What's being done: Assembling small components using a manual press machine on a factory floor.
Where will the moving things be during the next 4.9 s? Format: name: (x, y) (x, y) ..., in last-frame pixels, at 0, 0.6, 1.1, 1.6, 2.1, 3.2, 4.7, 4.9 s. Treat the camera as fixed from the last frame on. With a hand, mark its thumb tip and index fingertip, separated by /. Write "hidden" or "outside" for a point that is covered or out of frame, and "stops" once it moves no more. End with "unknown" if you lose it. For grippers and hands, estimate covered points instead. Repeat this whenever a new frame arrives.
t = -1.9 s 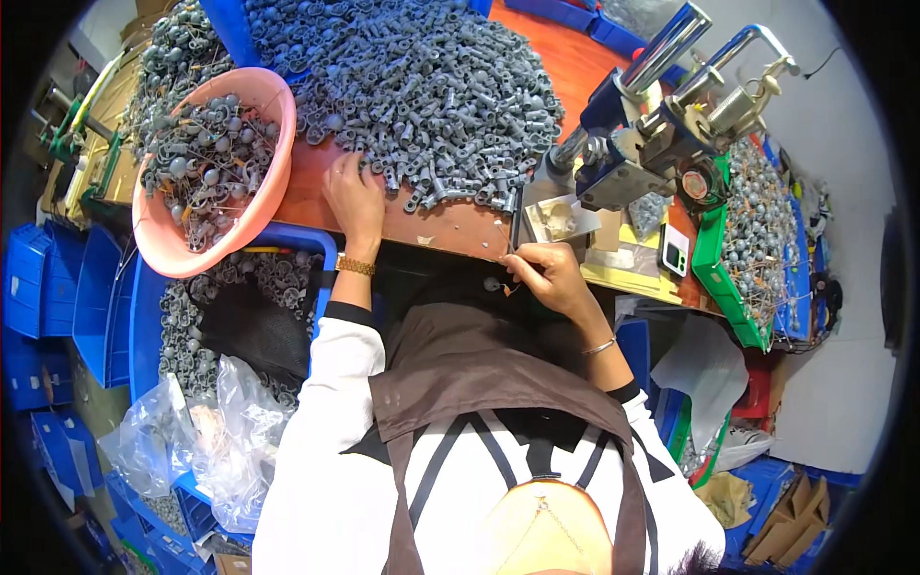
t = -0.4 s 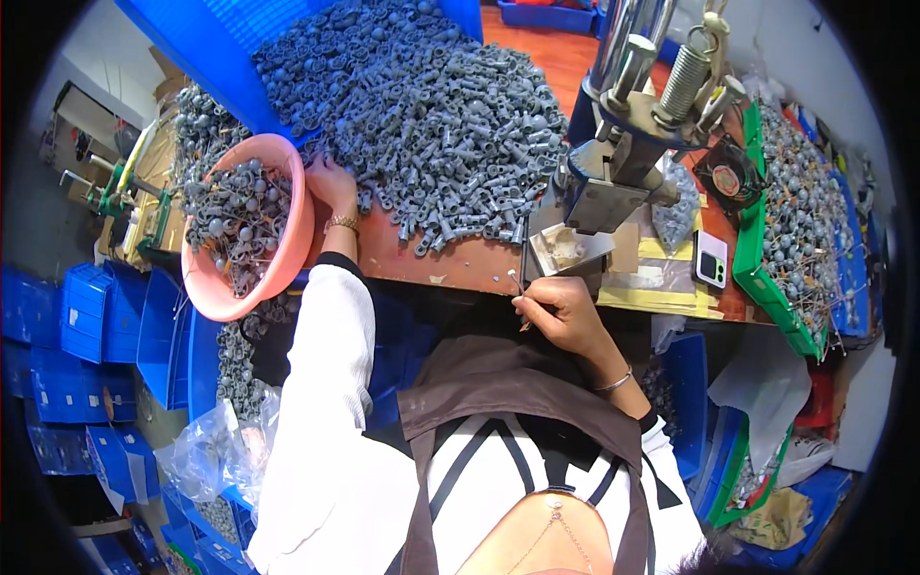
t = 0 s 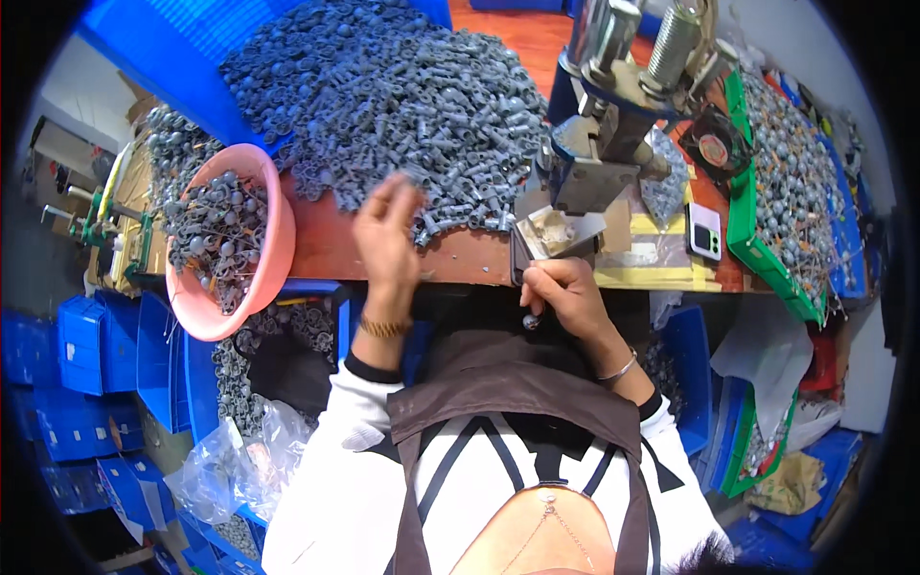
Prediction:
wire with grey ball end: (532, 305) (509, 267) (515, 256) (513, 269) (533, 270) (553, 275) (520, 320) (540, 299)
grey plastic socket tube: (413, 180) (486, 209) (508, 231) (514, 253) (538, 259) (556, 252) (523, 318) (540, 294)
left hand: (401, 186)/(397, 175) (481, 232)/(472, 215) (506, 252)/(497, 227) (513, 277)/(525, 249) (429, 238)/(415, 193) (541, 268)/(544, 248) (540, 239)/(545, 220) (557, 248)/(562, 232)
right hand: (526, 274)/(524, 302) (518, 269)/(514, 303) (523, 256)/(504, 280) (522, 268)/(506, 279) (546, 257)/(547, 254) (557, 265)/(553, 233) (539, 314)/(530, 304) (556, 289)/(543, 283)

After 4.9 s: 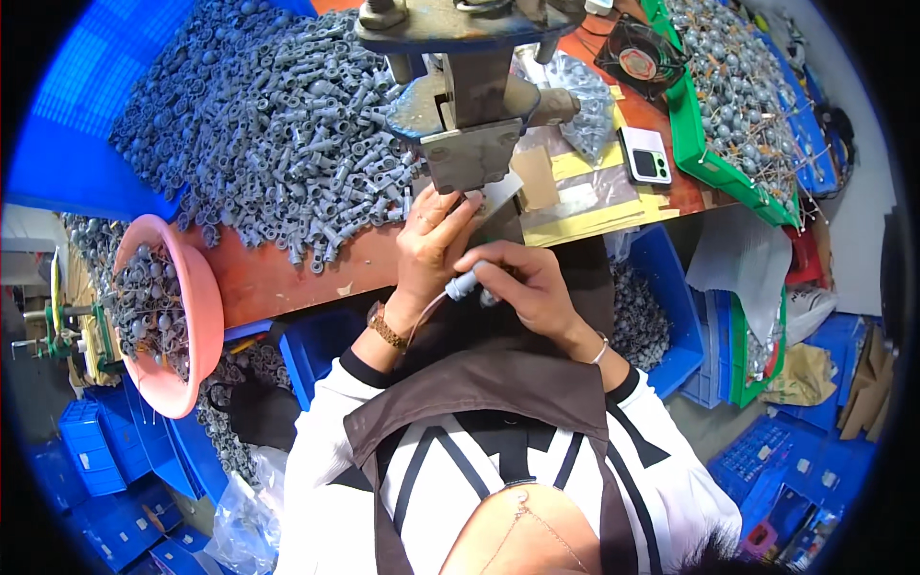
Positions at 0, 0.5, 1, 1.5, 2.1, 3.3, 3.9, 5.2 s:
wire with grey ball end: (463, 290) (478, 260) (463, 224) (466, 232) (476, 247) (461, 220) (440, 241) (431, 263)
grey plastic socket tube: (461, 285) (464, 241) (457, 201) (468, 201) (467, 198) (443, 205) (432, 238) (425, 253)
grey plastic cap: hidden (471, 200) (471, 200) (471, 200) (471, 200) (440, 193) (429, 234) (426, 248)
press lever with red knob: hidden hidden hidden hidden (532, 47) (512, 14) stops
left hand: (475, 222)/(475, 203) (432, 242)/(421, 203) (452, 214)/(445, 189) (452, 216)/(457, 198) (456, 215)/(457, 205) (449, 226)/(434, 200) (428, 257)/(419, 230) (426, 282)/(413, 233)
right hand: (479, 274)/(462, 271) (484, 234)/(473, 223) (469, 232)/(477, 225) (474, 242)/(481, 236) (547, 17)/(526, 18) (466, 224)/(481, 215) (454, 268)/(460, 255) (450, 264)/(453, 255)

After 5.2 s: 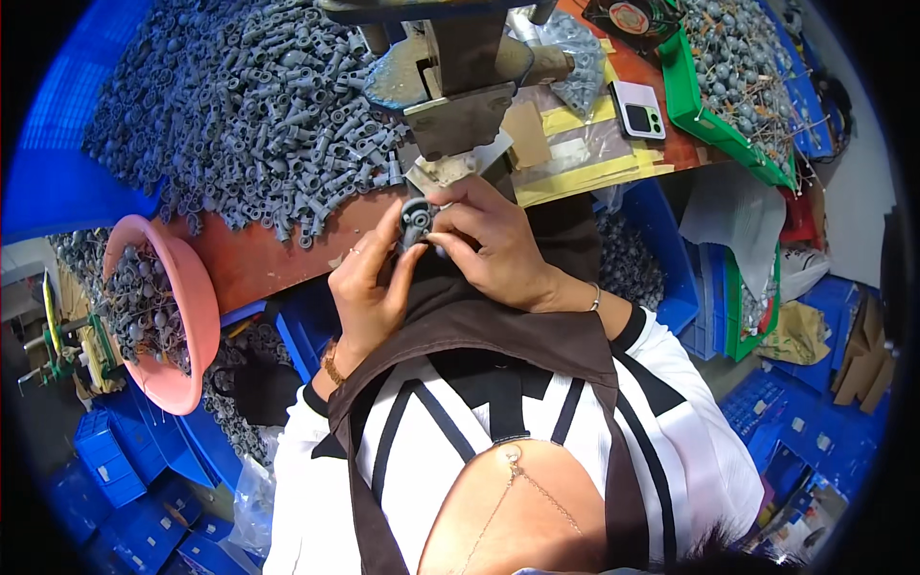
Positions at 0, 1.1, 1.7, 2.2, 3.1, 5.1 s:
wire with grey ball end: (423, 230) (398, 251) (473, 257) hidden hidden hidden
grey plastic socket tube: (415, 220) (392, 256) (467, 256) hidden hidden hidden
left hand: (418, 249)/(401, 201) (387, 271)/(378, 254) (428, 270)/(438, 254) (133, 311)/(123, 289) (129, 284)/(102, 291) (294, 96)/(281, 85)
right hand: (442, 230)/(444, 221) (440, 256)/(448, 250) (506, 242)/(500, 224) (751, 30)/(751, 35) (804, 38)/(792, 19) (819, 327)/(812, 307)

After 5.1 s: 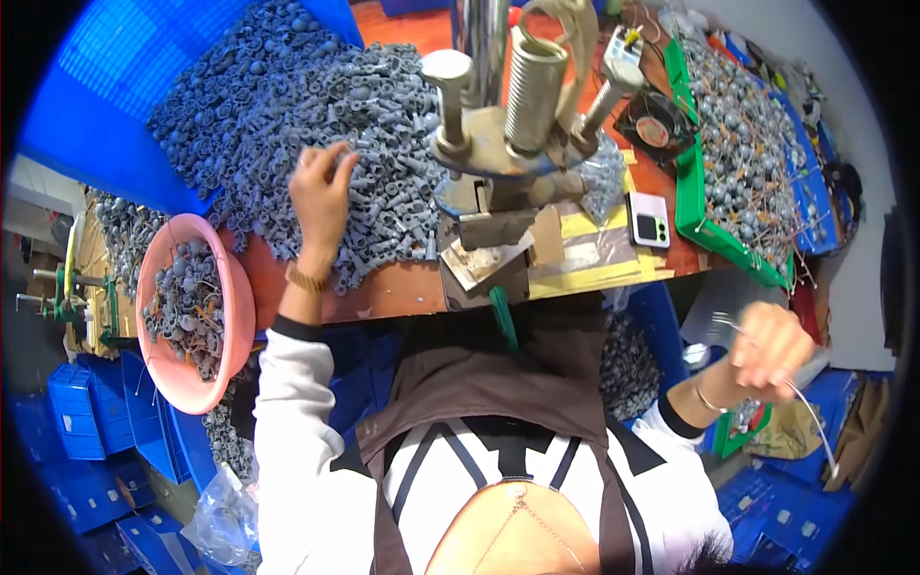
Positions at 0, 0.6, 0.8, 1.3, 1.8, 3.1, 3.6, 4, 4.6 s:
wire with grey ball end: (769, 367) (618, 353) (609, 334) (575, 313) (549, 295) (495, 286) (492, 291) (494, 278) (480, 265)
grey plastic socket tube: hidden hidden hidden hidden hidden (461, 260) (500, 274) (496, 271) (474, 250)
left hand: (361, 157)/(351, 144) (486, 263)/(489, 255) (489, 263)/(490, 250) (364, 160)/(381, 146) (365, 187)/(382, 162) (458, 278)/(453, 249) (489, 308)/(497, 286) (415, 274)/(394, 245) (469, 260)/(466, 242)
right hand: (780, 399)/(775, 383) (620, 366)/(618, 361) (620, 353)/(620, 349) (583, 315)/(586, 326) (556, 304)/(551, 312) (507, 305)/(523, 312) (509, 287)/(508, 299) (509, 268)/(509, 264) (491, 267)/(498, 260)

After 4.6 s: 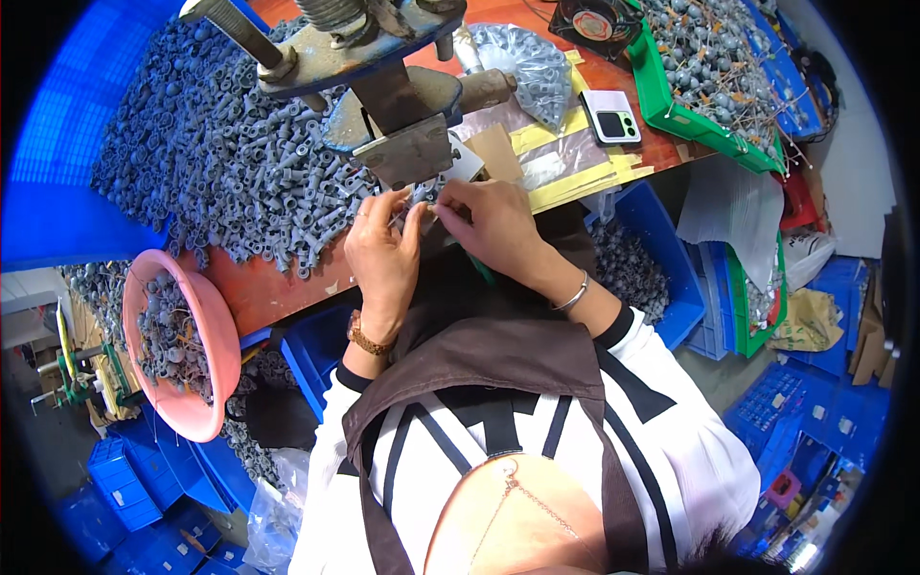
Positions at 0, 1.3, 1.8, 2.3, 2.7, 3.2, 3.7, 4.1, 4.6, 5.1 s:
wire with grey ball end: (433, 210) (398, 248) hidden hidden hidden hidden hidden hidden hidden hidden
wire with grey ball end: hidden hidden hidden hidden hidden (789, 89) (617, 227) (630, 233) (591, 256) (453, 233)
grey plastic cap: (430, 190) (325, 268) hidden hidden hidden hidden hidden hidden hidden hidden
grey plastic socket tube: (421, 196) (312, 274) hidden hidden hidden hidden hidden hidden hidden hidden
grey plastic cap: hidden hidden hidden hidden hidden hidden hidden (403, 198) (431, 191) (431, 191)
left hand: (419, 208)/(410, 190) (283, 313)/(310, 321) (157, 362)/(158, 342) (313, 223)/(302, 201) (325, 169)/(321, 160) (320, 162)/(320, 143) (328, 174)/(321, 180) (412, 210)/(393, 184) (370, 223)/(351, 198) (379, 232)/(371, 211)
right hand: (445, 208)/(451, 199) (690, 21)/(700, 40) (779, 6)/(773, 13) unknown

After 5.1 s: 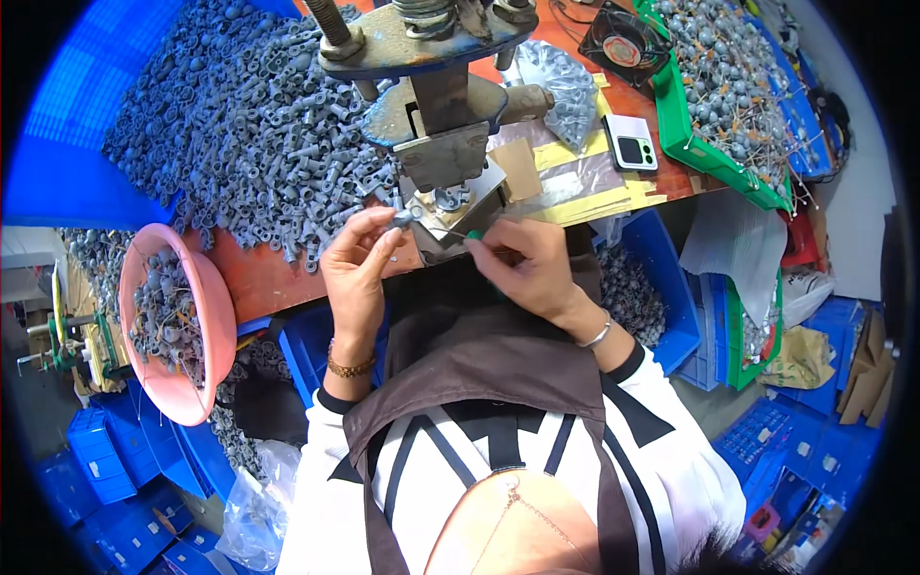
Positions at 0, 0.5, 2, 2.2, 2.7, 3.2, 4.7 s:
wire with grey ball end: (471, 241) (449, 254) (458, 236) (461, 234) (468, 241) (461, 245) hidden
grey plastic socket tube: (404, 218) (435, 221) (443, 211) (441, 201) (445, 199) hidden hidden
left hand: (396, 232)/(390, 210) (410, 224)/(418, 219) (441, 228)/(430, 210) (439, 216)/(430, 202) (442, 215)/(435, 198) (437, 214)/(430, 202) (349, 158)/(345, 146)
right hand: (479, 244)/(495, 251) (458, 262)/(476, 269) (462, 219)/(466, 220) (458, 217)/(471, 221) (532, 65)/(520, 72) (535, 306)/(579, 304) (802, 117)/(788, 97)

